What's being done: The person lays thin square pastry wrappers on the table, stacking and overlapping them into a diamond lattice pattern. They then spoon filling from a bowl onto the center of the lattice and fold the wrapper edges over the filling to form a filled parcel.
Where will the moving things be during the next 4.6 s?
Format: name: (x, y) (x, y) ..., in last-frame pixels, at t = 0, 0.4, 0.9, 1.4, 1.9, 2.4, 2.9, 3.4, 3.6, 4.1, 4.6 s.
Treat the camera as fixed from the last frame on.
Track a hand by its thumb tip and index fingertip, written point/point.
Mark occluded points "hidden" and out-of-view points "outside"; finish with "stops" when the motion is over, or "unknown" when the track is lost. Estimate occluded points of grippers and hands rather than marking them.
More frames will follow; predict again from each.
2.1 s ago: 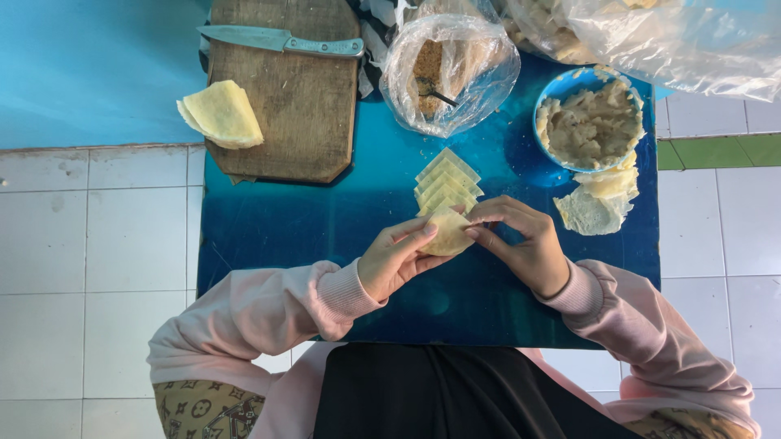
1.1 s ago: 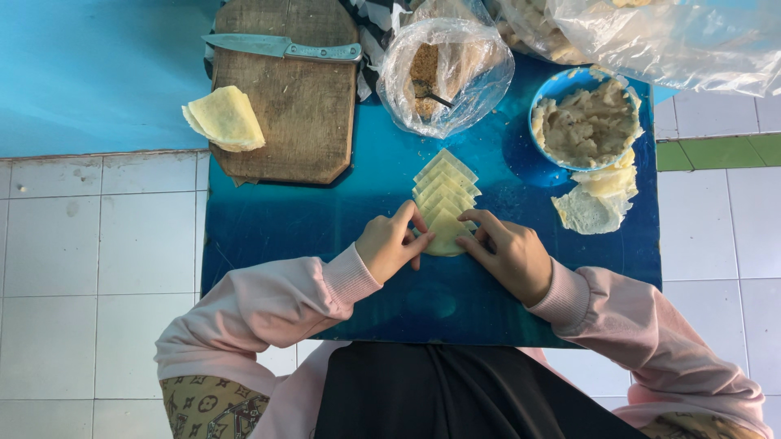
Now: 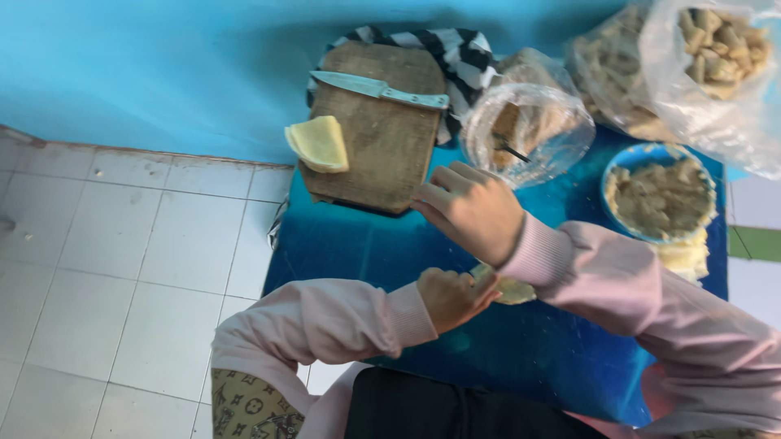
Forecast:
small bunch of pastry wrappers: (318, 141) (318, 141) (316, 141) (318, 137) (317, 131) (338, 89) (460, 163) (506, 245) (507, 259) (502, 264) (501, 262)
left hand: (495, 296)/(486, 277) (468, 289)/(460, 271) (460, 289)/(454, 270) (457, 291)/(453, 275) (457, 292)/(453, 277) (469, 294)/(465, 280) (499, 300)/(510, 300) (478, 225)/(543, 250) (501, 247)/(542, 255) (500, 254)/(529, 267) (510, 267)/(529, 267)
right hand: (418, 209)/(425, 200) (297, 175)/(298, 154) (291, 171)/(295, 155) (289, 143)/(291, 135) (287, 115)/(283, 111) (305, 70)/(293, 63) (480, 161)/(468, 151) (577, 308)/(555, 287) (568, 319)/(554, 302) (561, 304)/(560, 289) (557, 319)/(556, 300)

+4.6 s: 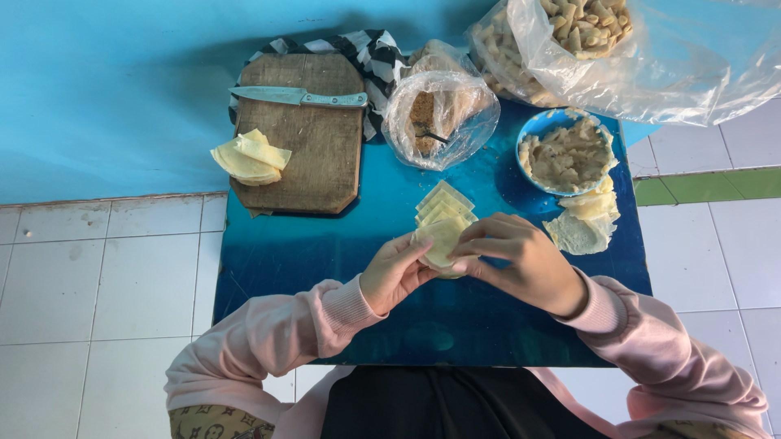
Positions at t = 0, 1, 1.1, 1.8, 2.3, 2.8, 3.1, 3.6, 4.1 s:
small bunch of pastry wrappers: (442, 241) (440, 247) (440, 250) (437, 244) (435, 251) (436, 254) (438, 252) (444, 254) (457, 294)
thin yellow pastry wrapper: hidden hidden hidden hidden hidden hidden hidden (436, 242) (463, 244)
left hand: (423, 236)/(446, 234) (411, 235)/(443, 233) (407, 232)/(442, 232) (415, 231)/(442, 235) (426, 242)/(449, 243) (440, 270)/(450, 255) (439, 261)/(450, 254) (444, 274)/(451, 250) (450, 318)/(468, 297)
right hand: (462, 271)/(458, 254) (442, 265)/(439, 241) (456, 250)/(451, 230) (460, 276)/(448, 262) (457, 275)/(450, 264) (452, 258)/(444, 249) (452, 270)/(442, 254) (451, 251)/(449, 238) (467, 236)/(455, 220)

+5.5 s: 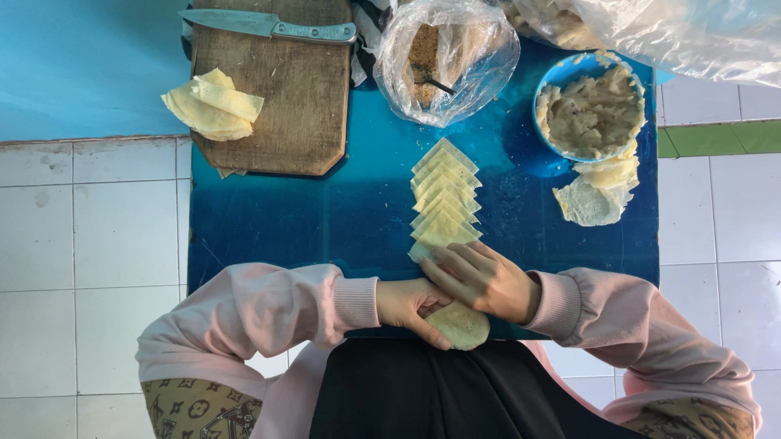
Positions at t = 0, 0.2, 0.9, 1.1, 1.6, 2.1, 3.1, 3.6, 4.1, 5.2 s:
small bunch of pastry wrappers: (459, 326) (459, 330) (441, 255) (442, 253) (439, 247) (439, 246) (448, 238) (463, 330) (459, 344) (462, 342)
thin yellow pastry wrapper: (439, 245) (440, 246) hidden hidden hidden (453, 318) (453, 318) (453, 318) hidden hidden
thin yellow pastry wrapper: hidden hidden hidden hidden hidden hidden (473, 207) (469, 216) (438, 258) (437, 268)
left hand: (440, 347)/(472, 324) (441, 353)/(470, 335) (428, 266)/(449, 260) (426, 281)/(451, 261) (420, 245)/(445, 246) (428, 255)/(451, 248) (440, 262)/(452, 249) (450, 350)/(461, 345) (448, 361)/(434, 351) (452, 361)/(446, 354)
right hand: (446, 282)/(425, 260) (450, 284)/(429, 260) (465, 298)/(459, 279) (464, 291)/(459, 278) (430, 301)/(428, 285) (445, 266)/(443, 252) (493, 200)/(494, 186) (470, 223)/(470, 213) (447, 279)/(429, 259) (428, 306)/(429, 274)

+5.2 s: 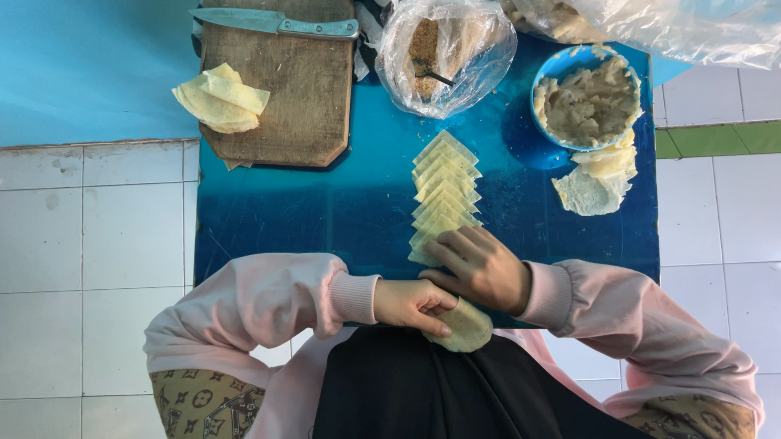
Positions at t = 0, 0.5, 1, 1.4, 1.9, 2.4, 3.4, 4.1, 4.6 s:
small bunch of pastry wrappers: (461, 326) (453, 267) (443, 253) stops
left hand: (451, 336)/(445, 331) (453, 271)/(460, 259) (444, 256)/(437, 207) (441, 260)/(439, 238) (463, 286)/(471, 260) (457, 314)/(463, 263) (460, 346)/(466, 277) stops
right hand: (427, 280)/(427, 249) (479, 263)/(474, 244) (461, 256)/(470, 233) (482, 246)/(487, 236) (514, 216)/(516, 202) outside/(775, 63) (578, 160)/(576, 122) (572, 157)/(593, 126) (565, 179)/(597, 133)

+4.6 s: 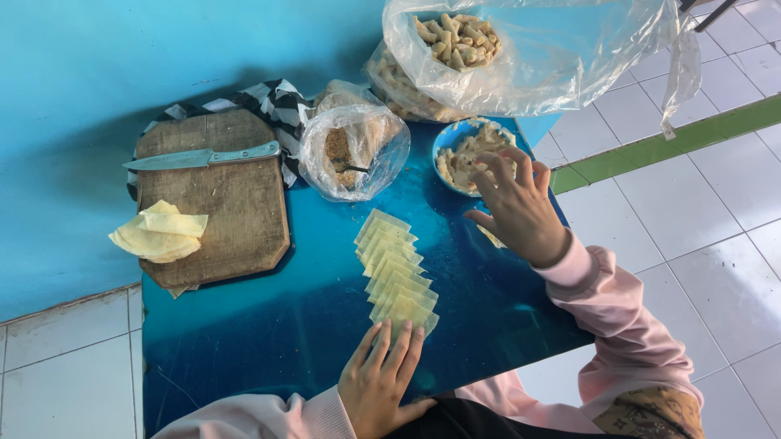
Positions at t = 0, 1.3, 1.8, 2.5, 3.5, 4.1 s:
left hand: (434, 405)/(418, 329) (419, 404)/(399, 336) (416, 405)/(398, 335) (415, 398)/(398, 333) (414, 397)/(397, 330) (420, 395)/(401, 328)
right hand: (469, 220)/(475, 179) (409, 326)/(377, 299) (401, 295)/(370, 267) (408, 315)/(373, 292) (382, 277)/(353, 234) (454, 223)/(455, 188)

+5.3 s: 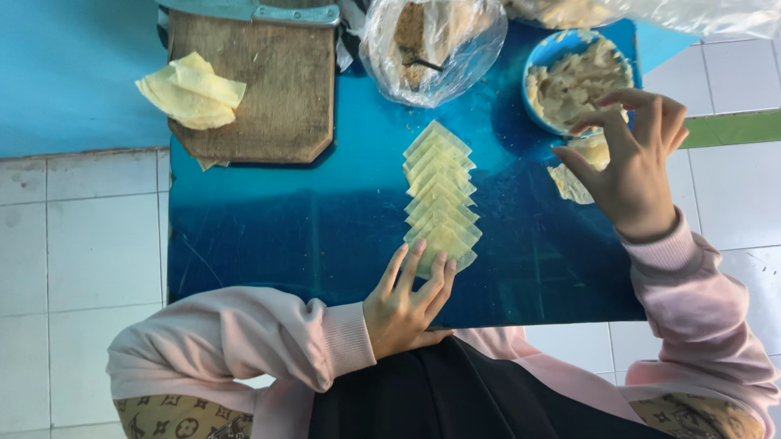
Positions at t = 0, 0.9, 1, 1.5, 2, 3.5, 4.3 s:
left hand: (452, 332)/(451, 264) (448, 327)/(443, 257) (448, 326)/(442, 256) (447, 322)/(438, 255) (444, 323)/(438, 255) (455, 330)/(445, 257) (457, 331)/(449, 261)
right hand: (558, 156)/(580, 137) (474, 256)/(447, 219) (476, 252)/(454, 214) (461, 253)/(432, 216) (454, 217)/(426, 178) (504, 146)/(523, 95) (556, 152)/(567, 132)

